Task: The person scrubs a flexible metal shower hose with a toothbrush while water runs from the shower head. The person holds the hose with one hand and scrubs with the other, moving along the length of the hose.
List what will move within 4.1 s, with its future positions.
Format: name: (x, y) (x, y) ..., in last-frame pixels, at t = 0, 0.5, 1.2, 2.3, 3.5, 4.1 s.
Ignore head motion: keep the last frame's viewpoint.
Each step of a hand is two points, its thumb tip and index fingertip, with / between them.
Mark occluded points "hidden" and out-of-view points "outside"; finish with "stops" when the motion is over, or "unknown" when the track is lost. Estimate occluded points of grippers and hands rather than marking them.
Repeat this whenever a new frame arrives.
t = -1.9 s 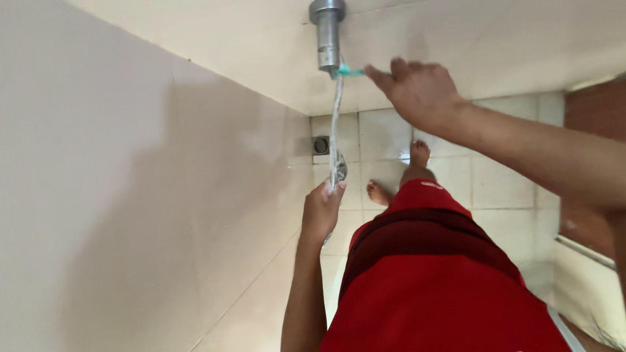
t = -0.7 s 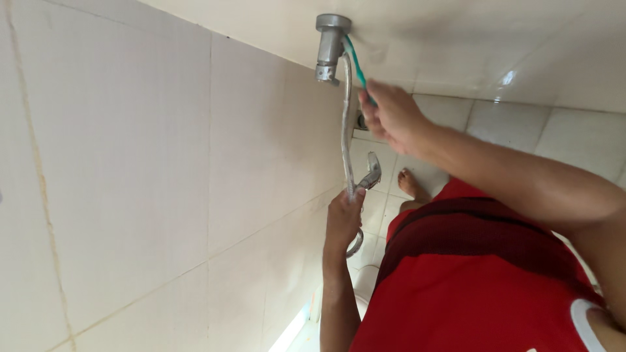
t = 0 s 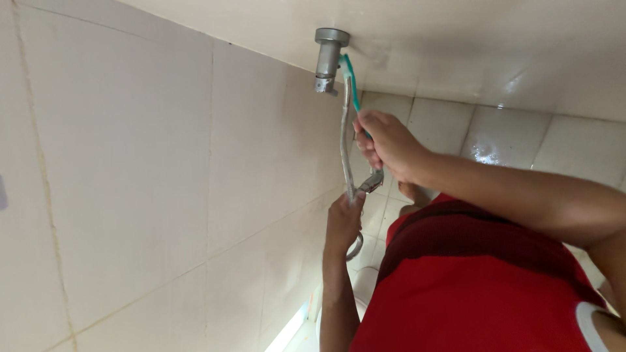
teal toothbrush: (355, 96) (369, 89) (367, 76) (374, 73) (425, 66) (459, 67)
metal shower hose with shower head: (351, 190) (349, 192) (344, 193) (347, 194) (368, 174) (354, 161)
left hand: (363, 191)/(359, 209) (360, 194)/(357, 212) (356, 195)/(354, 211) (360, 196)/(361, 199) (373, 184)/(370, 191) (360, 174)/(356, 181)
right hand: (358, 110)/(357, 126) (389, 101)/(389, 96) (394, 83)/(396, 75) (396, 77)/(401, 72) (439, 98)/(437, 84) (471, 86)/(469, 102)

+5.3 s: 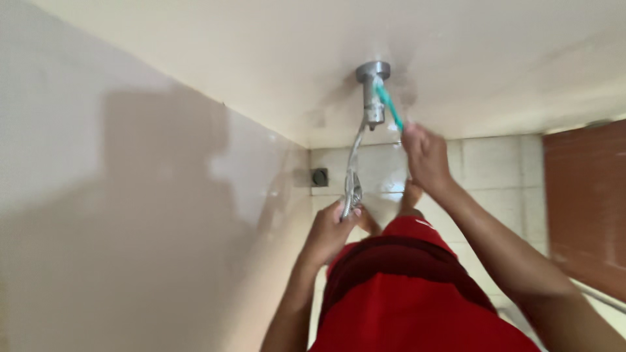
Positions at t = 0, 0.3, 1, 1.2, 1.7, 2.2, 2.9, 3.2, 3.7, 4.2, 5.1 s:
teal toothbrush: (392, 110) (379, 112) (382, 152) (362, 152) (389, 117) (391, 138) (382, 136) (408, 140) (372, 154) (364, 151) (363, 166)
metal shower hose with shower head: (348, 199) (342, 195) (337, 189) (335, 190) (336, 191) (339, 195) (336, 197) (332, 195) (334, 198) (333, 200) (339, 208)
left hand: (359, 208)/(360, 208) (351, 204)/(332, 173) (346, 198)/(339, 164) (344, 199)/(338, 166) (346, 201)/(342, 167) (350, 205)/(348, 173) (347, 207)/(346, 176) (341, 207)/(340, 175) (338, 213)/(336, 183) (337, 215)/(339, 183) (348, 217)/(346, 188)
right hand: (413, 128)/(408, 146) (401, 129)/(398, 145) (397, 152)/(401, 154) (396, 157)/(399, 153) (415, 133)/(420, 138) (406, 136)/(415, 141) (412, 143)/(422, 146) (432, 152)/(434, 161) (383, 174)/(368, 171) (379, 178)/(368, 171) (370, 176)/(365, 187)

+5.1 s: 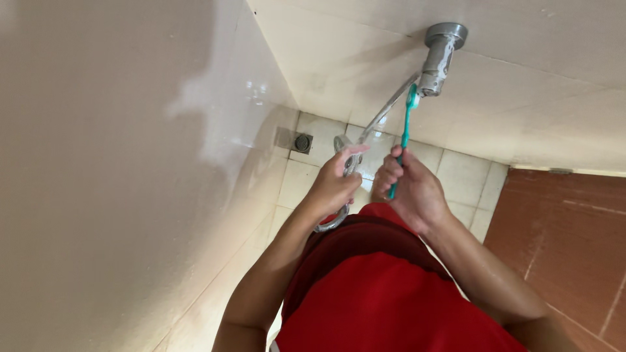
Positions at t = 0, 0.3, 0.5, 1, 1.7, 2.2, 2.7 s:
teal toothbrush: (406, 135) (412, 135) (414, 128) (456, 92) (474, 96) (477, 69) (486, 34)
metal shower hose with shower head: (351, 164) (352, 165) (352, 164) (353, 162) (356, 156) (361, 152) (387, 140)
left hand: (358, 177)/(367, 149) (360, 177)/(368, 147) (360, 176)/(368, 148) (366, 176)/(374, 143) (365, 172)/(374, 141) (367, 167)/(378, 139) (403, 155)/(407, 110)
right hand: (406, 148)/(397, 156) (413, 140)/(402, 148) (419, 143)/(412, 151) (471, 105)/(462, 104) (479, 109)/(474, 108) (503, 89)/(495, 76) (525, 43)/(514, 42)

